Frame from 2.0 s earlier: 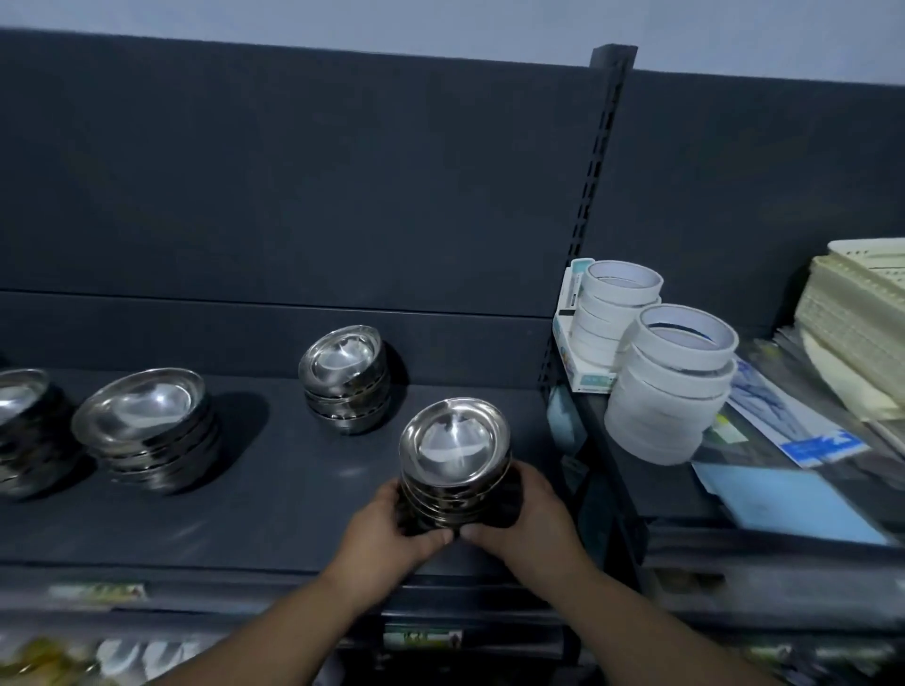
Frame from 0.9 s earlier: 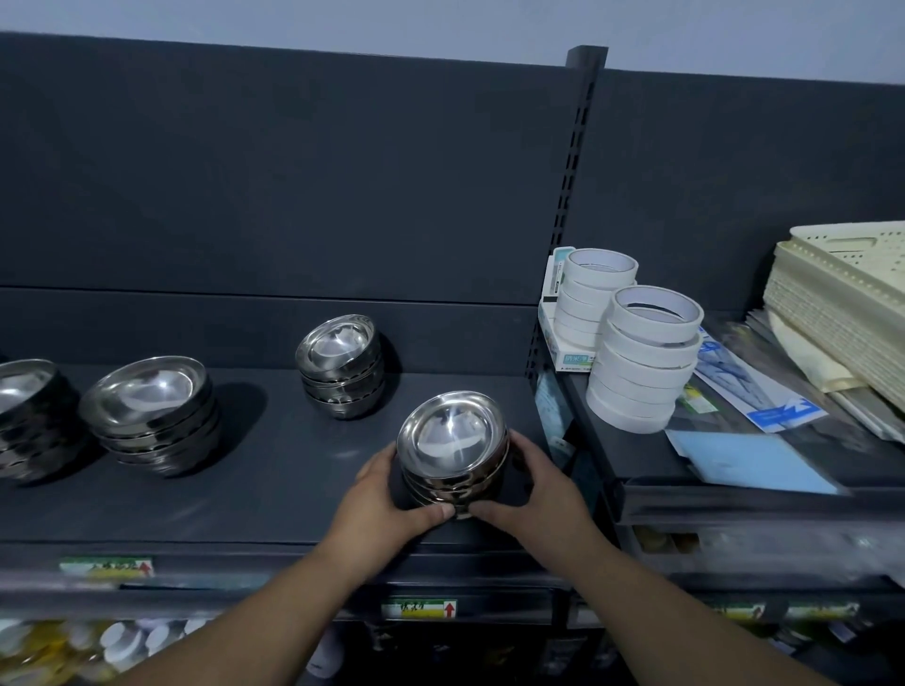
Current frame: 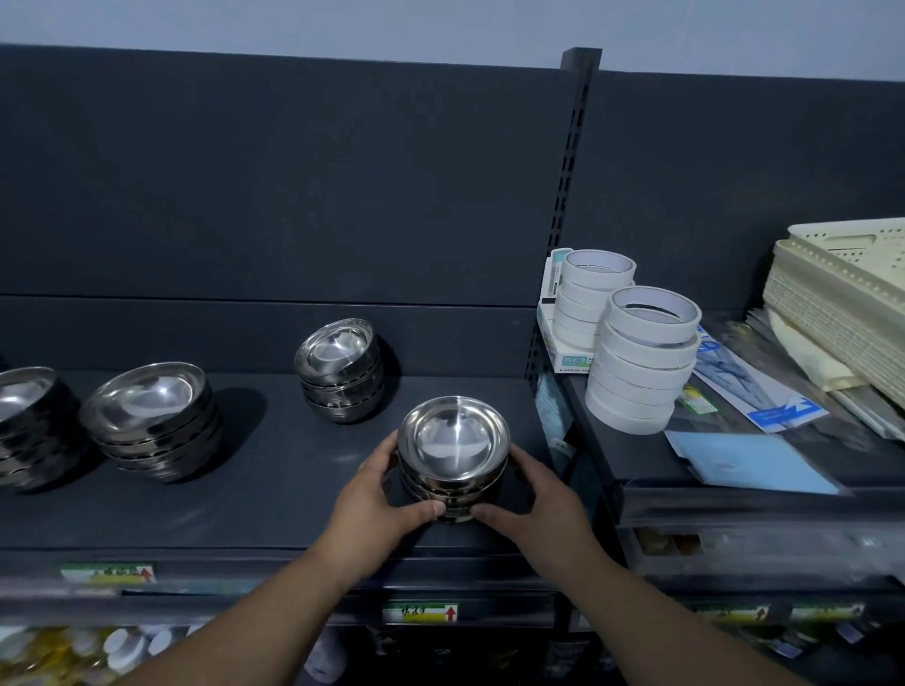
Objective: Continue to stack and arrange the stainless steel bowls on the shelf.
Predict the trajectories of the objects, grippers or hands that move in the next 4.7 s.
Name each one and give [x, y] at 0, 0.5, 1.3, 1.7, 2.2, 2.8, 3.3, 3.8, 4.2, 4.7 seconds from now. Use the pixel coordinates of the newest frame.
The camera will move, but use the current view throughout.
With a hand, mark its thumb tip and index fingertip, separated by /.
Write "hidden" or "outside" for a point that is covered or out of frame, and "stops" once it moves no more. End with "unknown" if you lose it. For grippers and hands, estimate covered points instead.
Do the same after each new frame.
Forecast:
stack of stainless steel bowls: [454, 454] [455, 453] [454, 452] [448, 446] [448, 435] stops
stack of stainless steel bowls: [339, 369] [339, 369] [339, 369] [339, 369] [339, 369] [339, 369] [339, 369] [343, 364] [331, 358] [270, 397]
left hand: [444, 511]/[412, 427] [452, 512]/[418, 437] [450, 501]/[397, 415] [436, 517]/[401, 433] [430, 509]/[389, 438] [309, 497]/[265, 441] [317, 411]/[272, 370] [345, 413]/[308, 356] [340, 412]/[298, 346] [292, 470]/[231, 387]
right hand: [470, 512]/[500, 437] [470, 505]/[493, 447] [468, 502]/[496, 426] [465, 509]/[485, 440] [469, 515]/[490, 462] [347, 496]/[360, 438] [352, 374]/[373, 337] [366, 404]/[364, 370] [357, 400]/[352, 362] [302, 452]/[299, 405]

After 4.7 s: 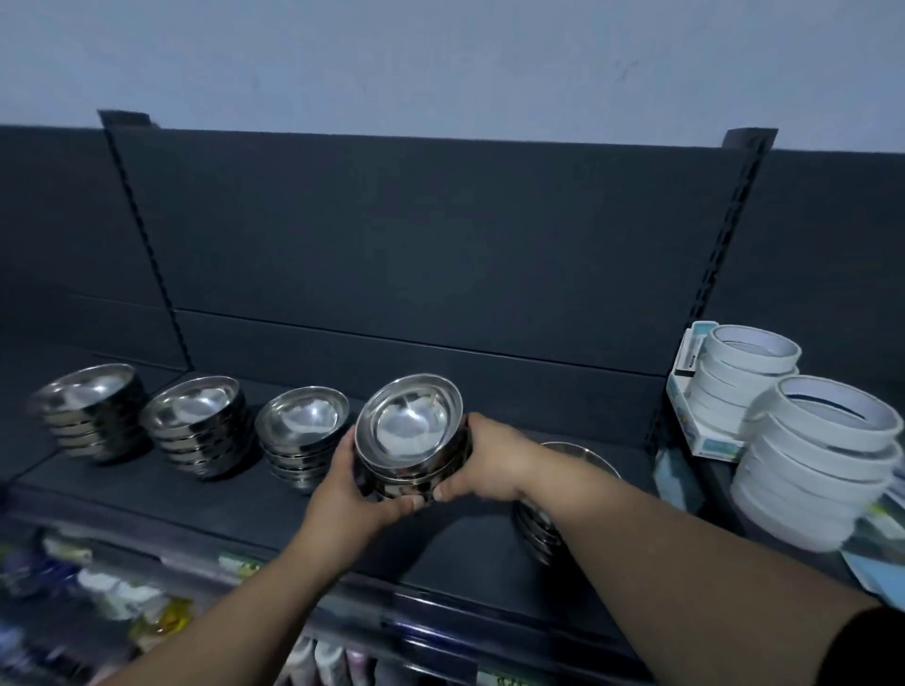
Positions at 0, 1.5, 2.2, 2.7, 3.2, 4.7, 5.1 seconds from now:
stack of stainless steel bowls: [413, 437] [430, 460] stops
left hand: [427, 512]/[379, 422] [409, 519]/[403, 446] [413, 499]/[403, 442] [413, 511]/[405, 442] [411, 496]/[401, 423] stops
right hand: [438, 496]/[436, 449] [417, 518]/[465, 465] [419, 506]/[465, 454] [423, 508]/[465, 447] [419, 499]/[472, 442] [419, 496]/[458, 444] [420, 500]/[463, 444]

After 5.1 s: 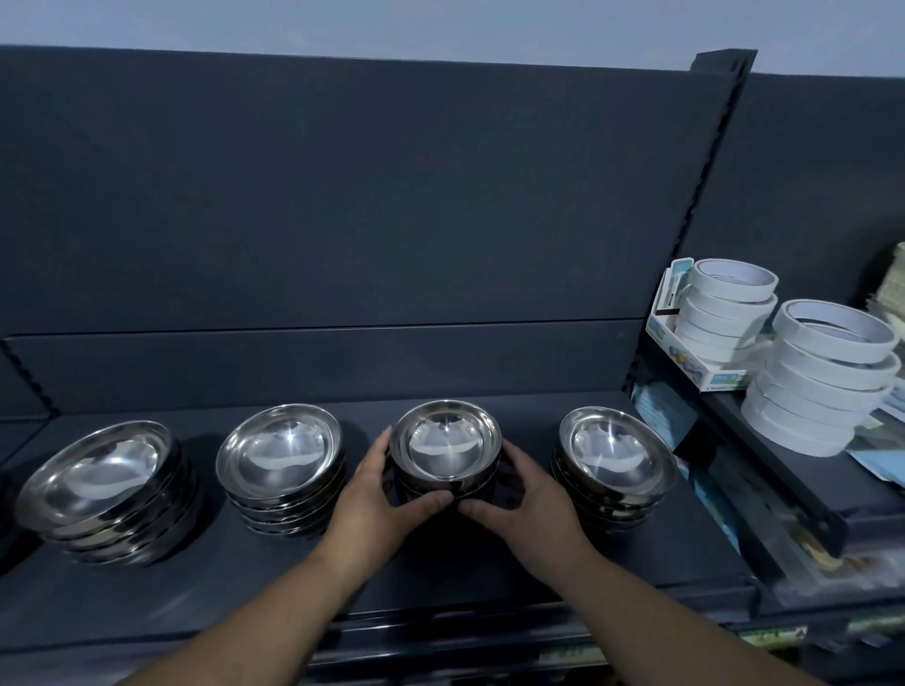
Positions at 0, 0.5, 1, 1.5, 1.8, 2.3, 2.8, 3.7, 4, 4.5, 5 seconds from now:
stack of stainless steel bowls: [614, 467] [614, 467] [614, 467] [610, 463] [601, 459] [585, 443] stops
left hand: [451, 506]/[398, 427] [459, 493]/[377, 403] [616, 507]/[536, 427] [600, 494]/[549, 438] [606, 499]/[545, 434] [615, 476]/[534, 420] [598, 527]/[552, 476] [296, 556]/[220, 484] [306, 537]/[255, 469] [322, 529]/[254, 453] [320, 526]/[256, 451]
right hand: [459, 510]/[487, 435] [472, 502]/[515, 420] [641, 473]/[670, 423] [634, 512]/[643, 441] [626, 517]/[637, 432] [605, 499]/[618, 417] [615, 551]/[626, 497] [406, 530]/[487, 483] [414, 516]/[478, 473] [398, 489]/[497, 408] [400, 481]/[475, 408]

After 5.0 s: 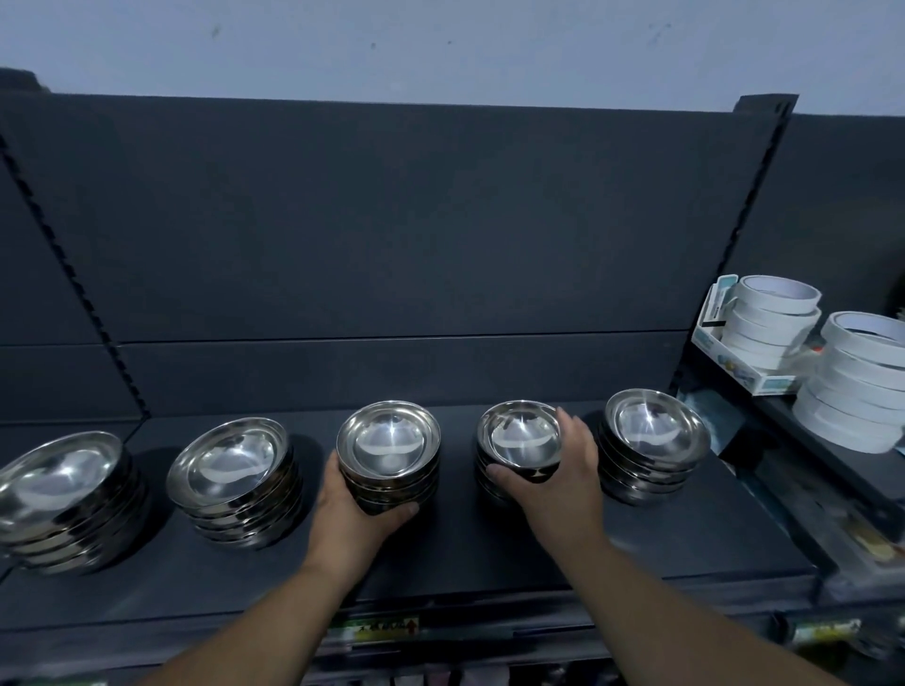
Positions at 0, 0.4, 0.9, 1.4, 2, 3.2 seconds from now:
stack of stainless steel bowls: [519, 448] [522, 449] [524, 448] [527, 449] [526, 452] [434, 464]
left hand: [418, 513]/[353, 446] [421, 515]/[348, 448] [417, 517]/[343, 449] [412, 515]/[334, 453] [411, 531]/[331, 477] [100, 565]/[52, 493]
right hand: [490, 472]/[553, 408] [495, 476]/[543, 423] [494, 473]/[540, 427] [499, 496]/[575, 436] [502, 515]/[553, 484] [187, 538]/[311, 475]

